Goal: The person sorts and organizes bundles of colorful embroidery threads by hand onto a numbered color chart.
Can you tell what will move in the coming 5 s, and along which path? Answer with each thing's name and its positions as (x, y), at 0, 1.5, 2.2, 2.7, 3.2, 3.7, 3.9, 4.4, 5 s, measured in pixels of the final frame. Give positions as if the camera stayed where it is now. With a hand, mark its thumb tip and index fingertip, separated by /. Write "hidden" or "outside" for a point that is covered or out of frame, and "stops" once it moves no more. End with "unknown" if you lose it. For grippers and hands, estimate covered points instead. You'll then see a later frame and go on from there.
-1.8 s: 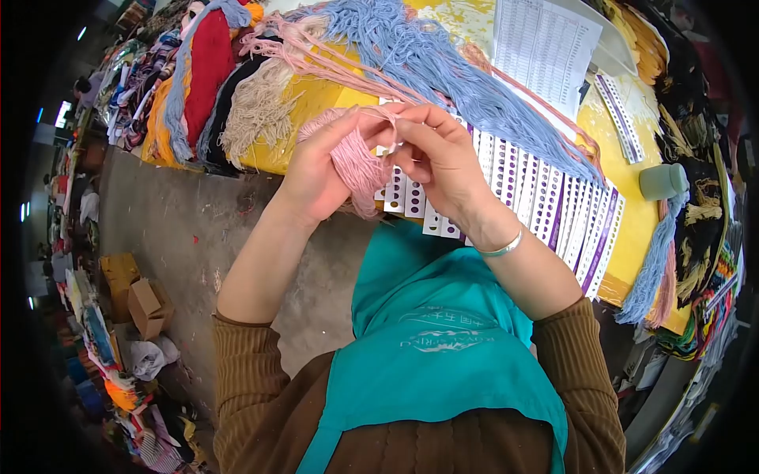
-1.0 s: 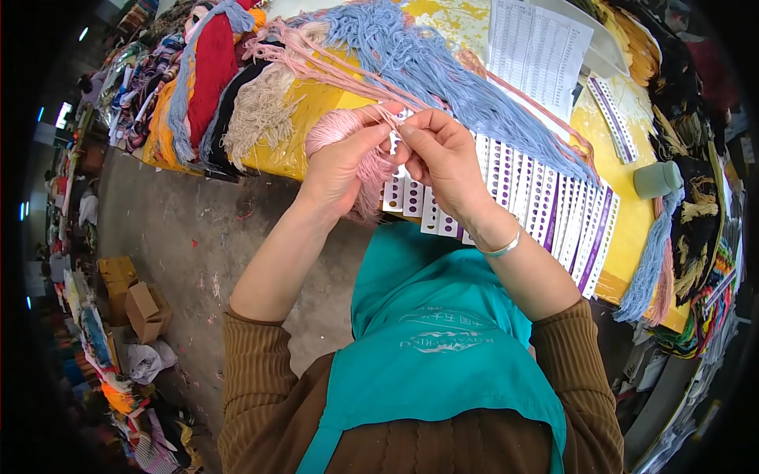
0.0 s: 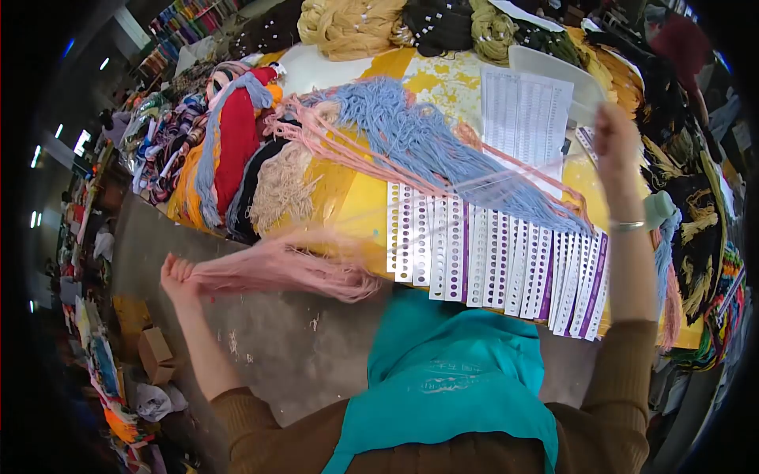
pink thread bundle: (279, 268) (370, 203) (371, 206) (371, 205) (367, 204) (364, 205) (358, 203) (323, 189) (346, 205)
pink thread strand: (474, 184) (550, 233) (549, 234) (550, 234) (549, 233) (551, 227) (544, 209) (392, 173) hidden
white perforated thread card: hidden (480, 253) (473, 254) (474, 255) (471, 257) (473, 257) (471, 258) (466, 257) (465, 269)
left hand: (167, 255)/(169, 265) (466, 201)/(466, 209) (469, 212)/(470, 210) (467, 206)/(466, 221) (464, 203)/(466, 209) (473, 210)/(472, 212) (457, 186)/(455, 190) (304, 103)/(304, 107) (408, 161)/(439, 159)
right hand: (604, 105)/(608, 124) (486, 198)/(485, 199) (481, 203)/(482, 201) (478, 205)/(478, 204) (468, 207)/(477, 204) (474, 198)/(474, 199) (472, 199)/(476, 199) (477, 211)/(478, 201) (422, 184)/(421, 184)

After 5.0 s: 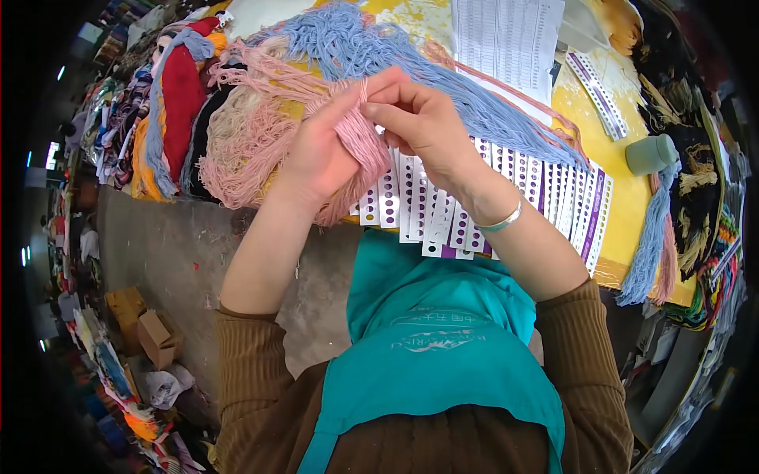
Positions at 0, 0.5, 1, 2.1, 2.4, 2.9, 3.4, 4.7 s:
pink thread bundle: (279, 148) (273, 156) (269, 159) (270, 158) (270, 158) (264, 160) (241, 157) (312, 141)
pink thread strand: hidden (378, 106) (379, 111) (387, 111) (385, 111) (377, 121) (382, 70) (557, 162)
left hand: (351, 82)/(395, 76) (349, 103)/(398, 93) (353, 105)/(400, 94) (369, 113)/(405, 100) (357, 112)/(397, 98) (347, 111)/(382, 100) (166, 132)/(167, 146) (447, 122)/(448, 127)
right hand: (371, 108)/(371, 109) (391, 118)/(390, 122) (381, 131)/(383, 134) (378, 122)/(384, 129) (390, 119)/(400, 126) (393, 117)/(395, 121) (495, 28)/(494, 42) (461, 135)/(458, 123)

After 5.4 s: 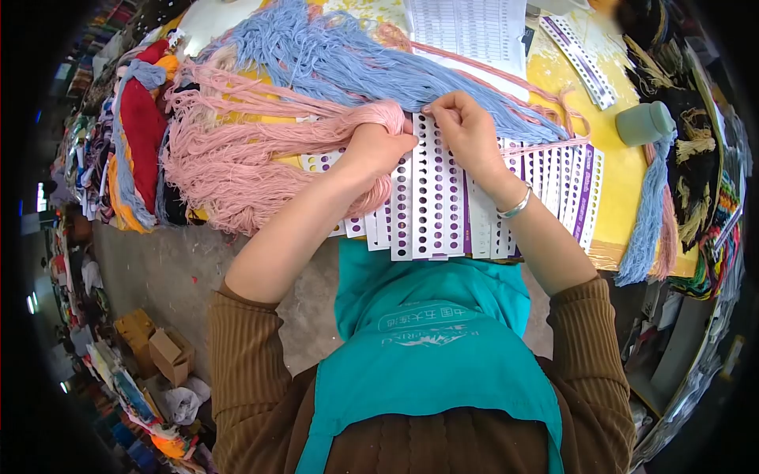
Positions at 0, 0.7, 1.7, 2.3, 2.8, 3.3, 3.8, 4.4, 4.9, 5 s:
pink thread bundle: (261, 160) (258, 155) (259, 152) (263, 150) (286, 146) (237, 145) (214, 175) (250, 161) (256, 153) (257, 151)
pink thread strand: (534, 147) (534, 148) (537, 147) (539, 146) (371, 113) (316, 101) hidden hidden hidden hidden
left hand: (417, 138)/(413, 130) (412, 129)/(413, 136) (396, 125)/(393, 128) (422, 127)/(422, 136) (316, 89)/(314, 101) (161, 68)/(179, 50) (228, 134)/(260, 82) (377, 129)/(377, 140) (388, 129)/(383, 132) (387, 129)/(382, 132)
right hand: (437, 115)/(436, 114) (430, 124)/(430, 122) (423, 129)/(426, 121) (413, 117)/(425, 119) (424, 124)/(424, 115) (427, 132)/(423, 114) (406, 124)/(408, 121) (399, 126)/(403, 126) stops

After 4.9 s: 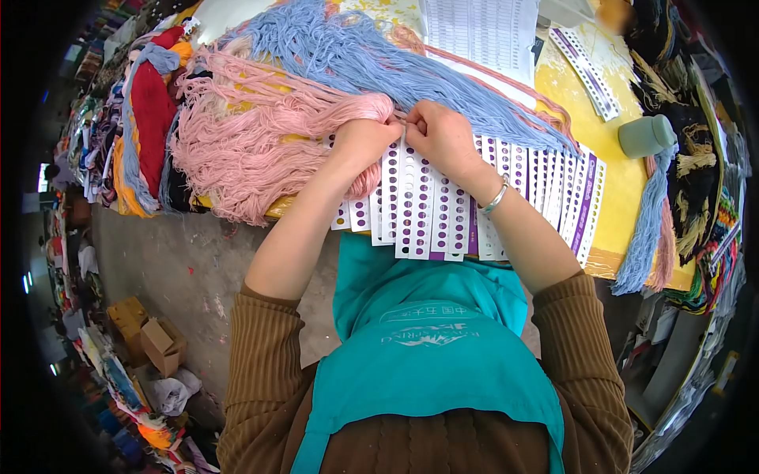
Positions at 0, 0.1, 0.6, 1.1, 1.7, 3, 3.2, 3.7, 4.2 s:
pink thread bundle: (267, 142) (268, 141) (270, 141) (268, 142) (255, 132) (262, 194) (269, 185) (275, 181) (201, 207)
left hand: (398, 128)/(393, 131) (397, 128)/(392, 130) (388, 131)/(387, 130) (397, 128)/(387, 121) (361, 102)/(348, 104) (379, 213)/(395, 186) (399, 226)/(418, 200) (399, 223)/(417, 198) (131, 203)/(148, 163)
right hand: (410, 129)/(416, 127) (410, 129)/(416, 127) (411, 130)/(417, 125) (415, 129)/(423, 124) (397, 139)/(411, 119) (330, 93)/(331, 90) (327, 94)/(330, 91) (309, 47)/(313, 44) (443, 129)/(442, 102)

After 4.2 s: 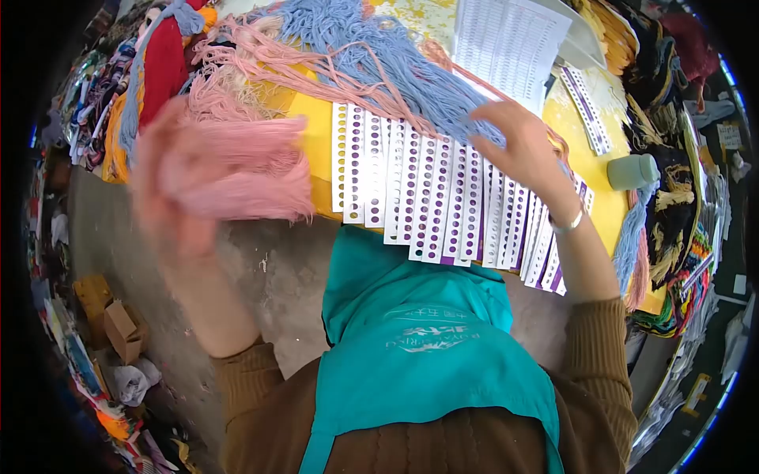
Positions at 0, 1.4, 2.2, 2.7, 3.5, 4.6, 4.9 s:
pink thread bundle: (237, 168) (380, 273) (379, 273) (361, 252) (361, 249) (354, 250) (351, 251)
left hand: (152, 144)/(186, 103) (376, 235)/(417, 218) (382, 238)/(419, 227) (403, 250)/(397, 213) (402, 253)/(395, 213) (392, 248)/(389, 215) (387, 256)/(388, 232)
right hand: (475, 141)/(477, 117) (410, 265)/(407, 255) (420, 254)/(419, 252) (422, 252)/(421, 252) (418, 249)/(416, 254) (407, 255)/(407, 257) (420, 247)/(414, 250)

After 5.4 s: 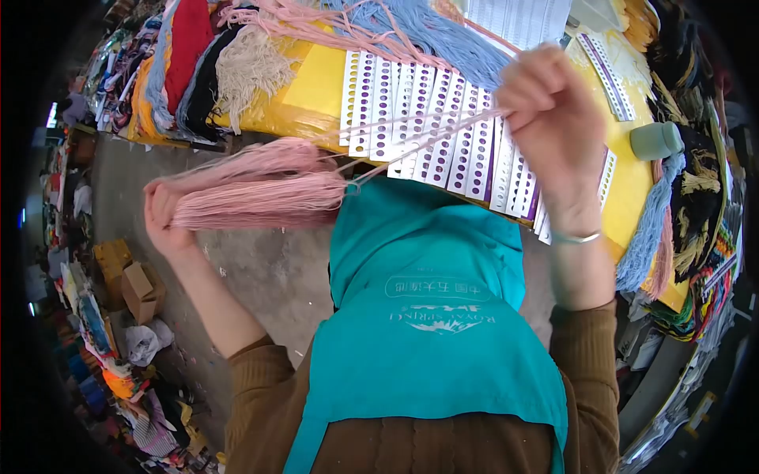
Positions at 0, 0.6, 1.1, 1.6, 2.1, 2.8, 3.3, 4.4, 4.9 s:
pink thread bundle: (261, 192) (130, 193) (361, 26) (324, 59) (322, 61) (339, 66) (338, 64) stops
pink thread strand: (427, 140) (695, 150) (618, 132) (581, 127) (580, 134) (582, 137) stops
white perforated thread card: hidden hidden hidden hidden (485, 138) (474, 137) (471, 138) stops
left hand: (147, 187)/(146, 196) (103, 92)/(118, 64) (498, 51)/(495, 58) (467, 79)/(459, 90) (444, 61)/(448, 71) (475, 89)/(477, 90) (470, 94)/(471, 86) (459, 82)/(453, 91) (463, 74)/(456, 78)

